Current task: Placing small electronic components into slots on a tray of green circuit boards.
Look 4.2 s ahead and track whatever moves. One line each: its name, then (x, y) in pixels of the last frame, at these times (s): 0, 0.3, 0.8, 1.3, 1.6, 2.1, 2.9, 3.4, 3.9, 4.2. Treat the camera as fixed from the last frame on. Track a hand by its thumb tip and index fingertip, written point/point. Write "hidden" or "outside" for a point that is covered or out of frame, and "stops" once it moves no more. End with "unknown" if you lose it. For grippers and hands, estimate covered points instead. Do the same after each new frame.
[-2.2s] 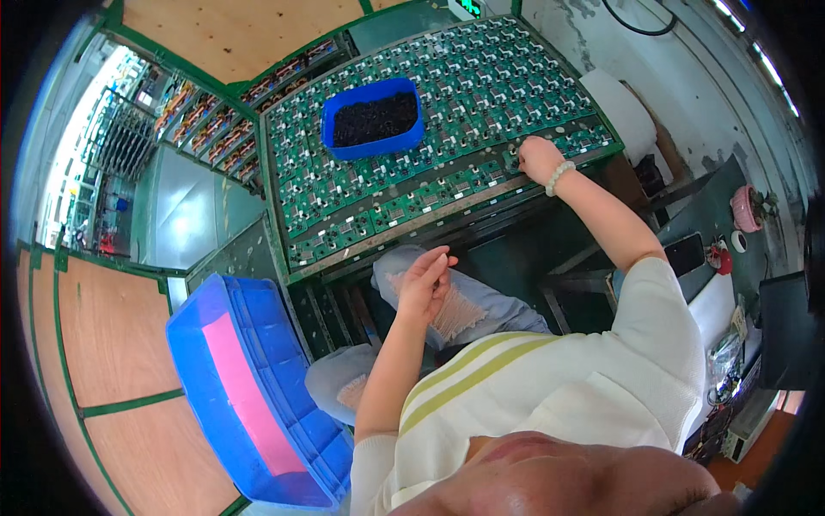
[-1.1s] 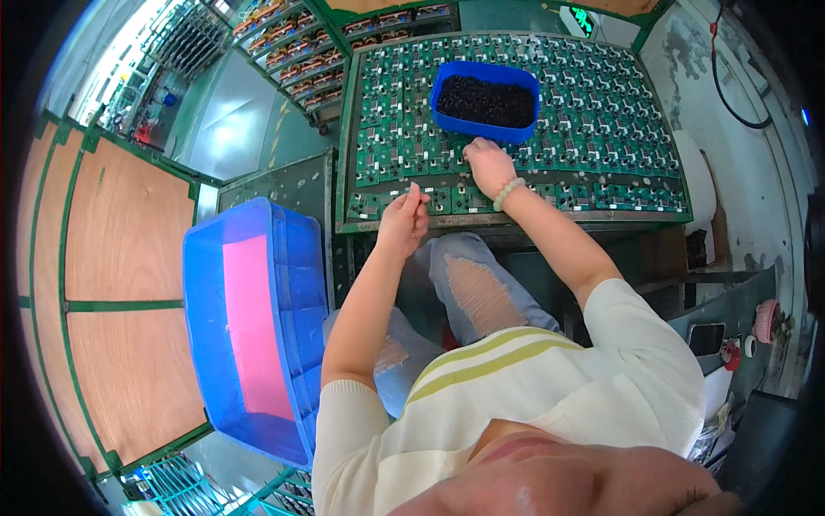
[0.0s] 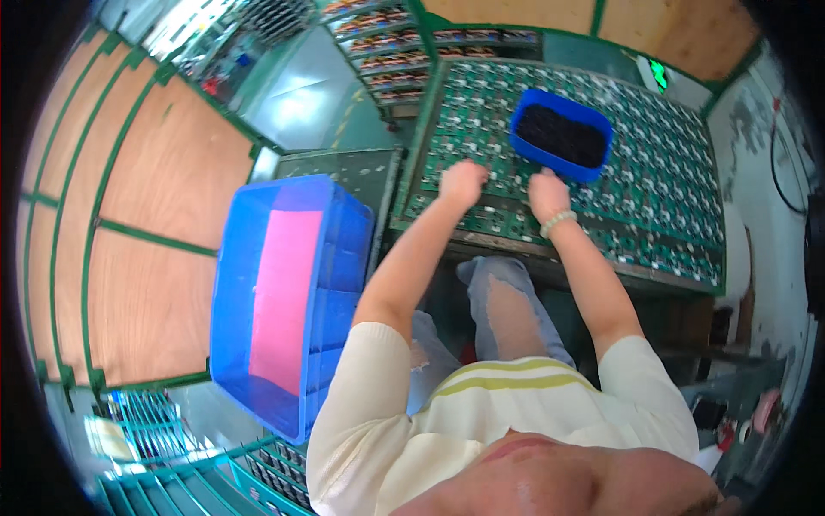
handful of small black components: hidden hidden hidden hidden hidden hidden (335, 301) (333, 328) (358, 332) (372, 313)
left hand: (482, 180)/(483, 178) (481, 178)/(484, 178) (483, 175)/(484, 175) (405, 201)/(405, 199) (400, 205)/(401, 210) (371, 242)/(374, 248) (329, 266)/(329, 256) (334, 290)/(335, 295) (361, 302)/(360, 300) (374, 283)/(377, 282)
right hand: (539, 188)/(540, 190) (538, 185)/(540, 187) (555, 133)/(562, 116) (551, 125)/(557, 113) (563, 108)/(568, 101) (548, 68)/(544, 71) (303, 342)/(306, 336) (307, 365)/(311, 362) (342, 345)/(337, 345) (357, 328)/(354, 326)

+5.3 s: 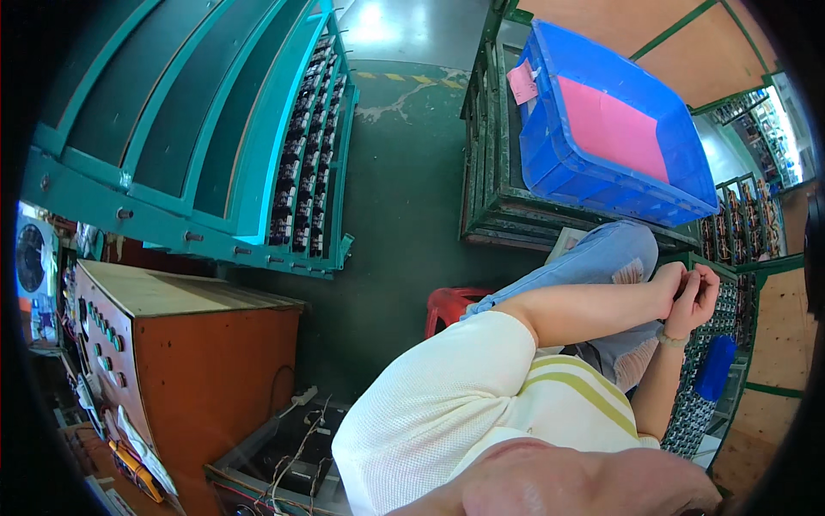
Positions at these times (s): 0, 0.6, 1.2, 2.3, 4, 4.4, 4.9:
handful of small black components: (682, 284) (679, 298) (698, 298) (706, 267) hidden (710, 262) (709, 268)
left hand: (690, 277)/(692, 281) (675, 289)/(681, 292) (699, 289)/(700, 297) (716, 275)/(713, 274) (704, 277)/(704, 274) (720, 265)/(717, 270) (721, 267)/(714, 273)
right hand: (699, 275)/(699, 268) (703, 285)/(707, 277) (720, 303)/(721, 301) (703, 299)/(702, 300) (710, 290)/(710, 288) (711, 289)/(711, 289) (721, 278)/(721, 277)

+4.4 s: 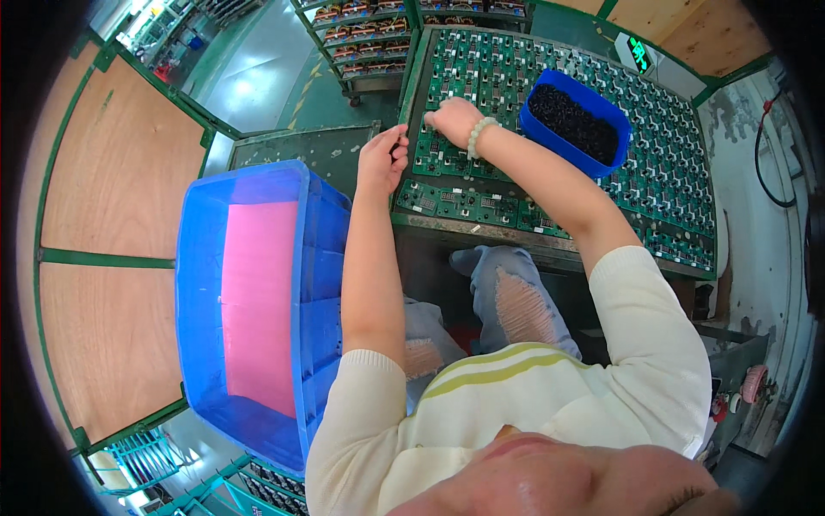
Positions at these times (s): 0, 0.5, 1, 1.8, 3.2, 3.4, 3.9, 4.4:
handful of small black components: (393, 151) (403, 158) hidden hidden (440, 142) (445, 151) (452, 147) hidden
left hand: (397, 128)/(407, 128) (400, 129)/(411, 140) (418, 142)/(416, 140) (431, 159)/(426, 153) (439, 115)/(449, 126) (453, 125)/(461, 133) (461, 124)/(465, 134) (461, 121)/(467, 136)
right hand: (439, 126)/(439, 124) (416, 143)/(415, 137) (435, 151)/(435, 145) (442, 153)/(441, 151) (484, 132)/(483, 133) (512, 146)/(510, 140) (504, 155)/(508, 153) (478, 140)/(479, 131)

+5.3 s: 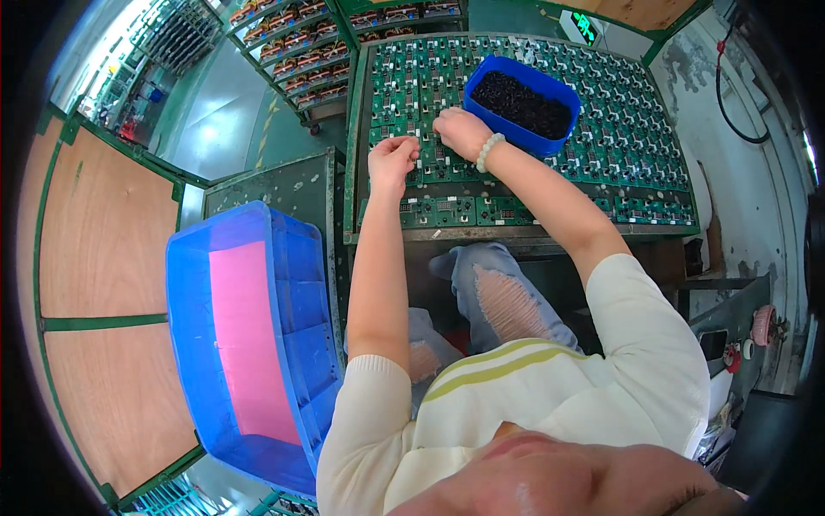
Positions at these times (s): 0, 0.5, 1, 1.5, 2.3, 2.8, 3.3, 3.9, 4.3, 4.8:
small blue tub of black components: (521, 106) (521, 106) (521, 106) (520, 102) (590, 109) stops
handful of small black components: hidden hidden hidden hidden (459, 184) (450, 163) (446, 160) (445, 156) stops
left hand: (415, 138)/(415, 138) (429, 152)/(422, 150) (430, 153)/(424, 152) (425, 145)/(417, 144) (473, 155)/(473, 163) (453, 139)/(460, 144) (446, 136)/(458, 142) (463, 138)/(465, 143) (458, 142)/(460, 144) (463, 153)/(463, 149)
right hand: (446, 135)/(444, 131) (441, 132)/(441, 131) (454, 140)/(452, 137) (526, 144)/(527, 124) (482, 161)/(477, 157) (493, 147)/(492, 143) (485, 154)/(484, 151) (474, 152)/(468, 154) (505, 161)/(501, 156) (503, 166)/(504, 163)

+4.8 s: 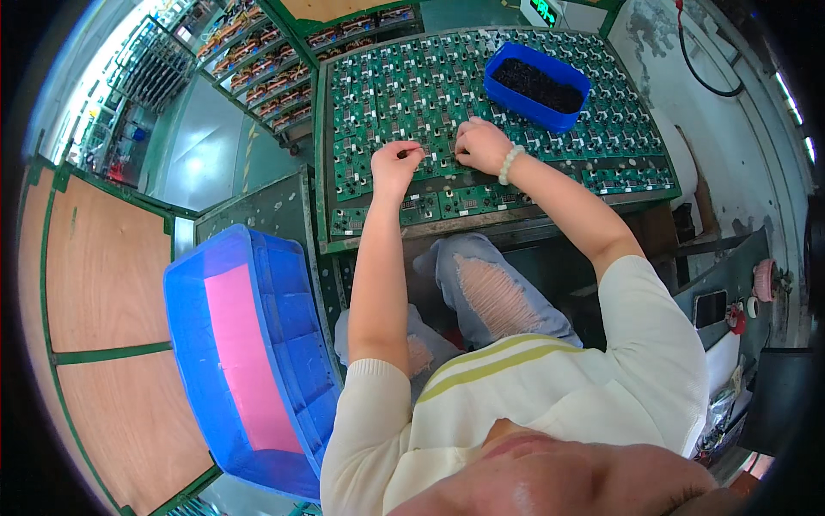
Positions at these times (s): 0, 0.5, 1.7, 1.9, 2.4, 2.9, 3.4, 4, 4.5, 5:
handful of small black components: (402, 154) hidden (430, 166) (419, 164) hidden hidden hidden hidden hidden hidden
left hand: (421, 152)/(422, 148) (426, 162)/(422, 161) (432, 141)/(441, 143) (417, 136)/(428, 140) outside/(246, 498) outside/(309, 483) (303, 493)/(306, 456) outside outside/(287, 514) (359, 180)/(397, 191)
right hand: (464, 159)/(466, 156) (464, 160)/(464, 158) (439, 152)/(436, 149) (456, 142)/(452, 109) unknown

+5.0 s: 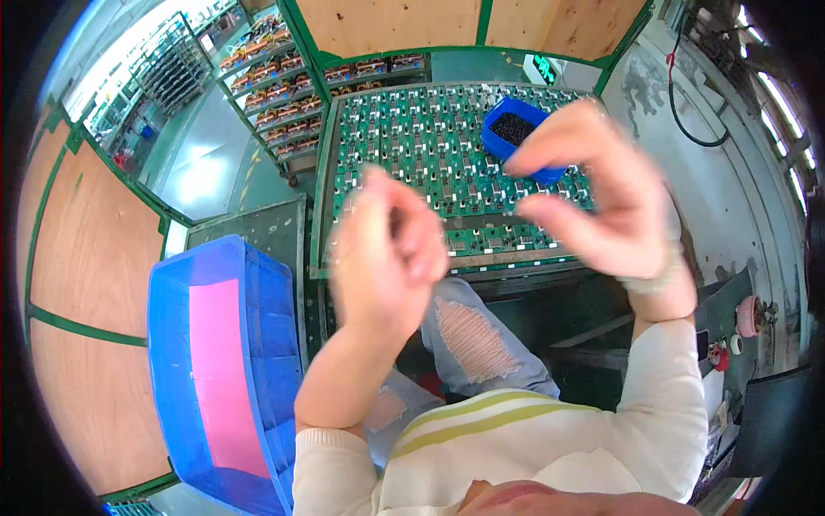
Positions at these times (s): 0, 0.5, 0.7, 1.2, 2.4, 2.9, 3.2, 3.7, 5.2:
handful of small black components: hidden (454, 254) hidden hidden (449, 207) hidden hidden hidden hidden
left hand: (368, 194)/(401, 206) (465, 230)/(469, 224) (453, 210)/(460, 217) (439, 192)/(445, 193) (455, 188)/(460, 189) (469, 194)/(468, 195) (475, 196)/(465, 195) (472, 199)/(466, 193) (469, 201)/(464, 198)
right hand: (543, 215)/(537, 174) (473, 241)/(471, 238) (482, 211)/(483, 208) (472, 193)/(471, 189) (482, 191)/(480, 188) (484, 205)/(480, 203) (484, 205)/(480, 202) (534, 222)/(531, 212) (535, 220)/(529, 214)

